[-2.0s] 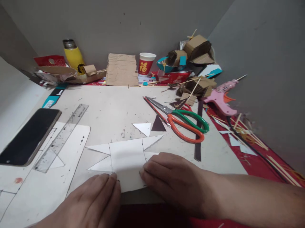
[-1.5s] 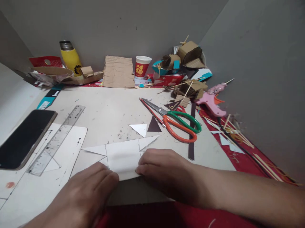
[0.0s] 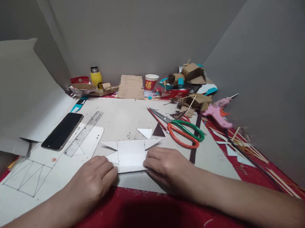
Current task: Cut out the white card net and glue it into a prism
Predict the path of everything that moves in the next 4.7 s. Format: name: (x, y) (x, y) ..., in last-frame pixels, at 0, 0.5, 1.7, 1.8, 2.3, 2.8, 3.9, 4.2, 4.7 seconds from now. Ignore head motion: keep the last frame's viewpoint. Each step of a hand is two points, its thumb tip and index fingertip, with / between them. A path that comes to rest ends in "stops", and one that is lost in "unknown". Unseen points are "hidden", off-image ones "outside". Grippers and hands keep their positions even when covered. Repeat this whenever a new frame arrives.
left hand: (114, 173)/(119, 178) (118, 167)/(121, 176) (124, 168)/(124, 172) (128, 167)/(129, 171) (127, 166)/(129, 174) (123, 166)/(123, 173) (117, 156)/(121, 156) stops
right hand: (147, 167)/(151, 174) (148, 166)/(148, 173) (138, 168)/(138, 168) (138, 167)/(139, 167) (143, 166)/(141, 166) (145, 166)/(146, 167) (148, 153)/(144, 145) (143, 150)/(139, 147) (143, 151)/(143, 151)

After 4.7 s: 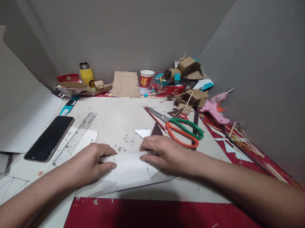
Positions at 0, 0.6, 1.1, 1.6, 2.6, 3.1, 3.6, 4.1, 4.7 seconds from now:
white card net: (131, 170) (132, 171) (133, 174) (133, 174) (134, 157) (130, 161) (138, 170) (139, 177) (140, 179)
left hand: (113, 163)/(117, 165) (119, 162)/(122, 169) (117, 164)/(124, 170) (122, 168)/(125, 175) (134, 135)/(144, 130) (131, 135)/(143, 138) (138, 146)/(146, 143) (146, 153)/(157, 174) (141, 149)/(147, 144)
right hand: (142, 157)/(142, 156) (143, 157)/(147, 162) (145, 158)/(145, 164) (143, 163)/(146, 169) (141, 167)/(136, 149) (152, 140)/(138, 129) (150, 141)/(137, 140) (149, 147)/(142, 141) (149, 149)/(135, 136)

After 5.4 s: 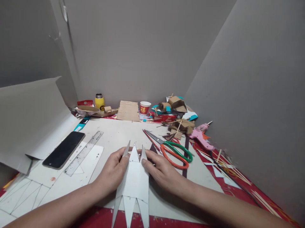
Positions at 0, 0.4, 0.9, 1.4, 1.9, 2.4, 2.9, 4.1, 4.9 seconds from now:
white card net: (134, 181) (132, 180) (130, 175) (131, 174) (131, 176) (132, 179) (132, 181) (132, 167) (121, 160)
left hand: (133, 152)/(141, 149) (127, 148)/(137, 153) (126, 148)/(129, 145) (123, 152)/(132, 152) (126, 151)/(135, 150) (126, 151)/(132, 156) (126, 152)/(132, 153) (128, 151)/(132, 150) (125, 144)/(127, 139)
right hand: (142, 159)/(135, 158) (136, 154)/(135, 158) (133, 152)/(134, 155) (134, 152)/(134, 156) (134, 153)/(134, 157) (133, 155)/(132, 157) (132, 156)/(133, 158) (133, 151)/(129, 154) (178, 156)/(174, 155)

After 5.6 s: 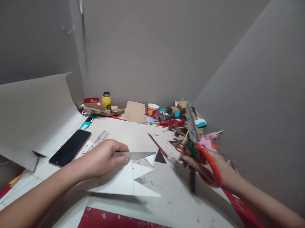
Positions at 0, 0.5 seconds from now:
white card net: (122, 177) (127, 172)
scissors with orange and green handles: (197, 146) (157, 157)
left hand: (126, 159)/(128, 169) (130, 158)/(136, 149)
right hand: (182, 157)/(183, 159) (149, 162)/(156, 163)

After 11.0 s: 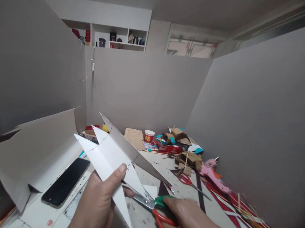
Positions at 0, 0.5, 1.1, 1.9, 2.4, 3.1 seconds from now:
white card net: (113, 157) (125, 165) (128, 170) (129, 172) (108, 151) (131, 170)
left hand: (130, 163)/(131, 166) (139, 173)/(139, 166) (142, 176)/(146, 175) (144, 177)/(146, 173) (125, 159)/(121, 150) (139, 178)/(141, 177)

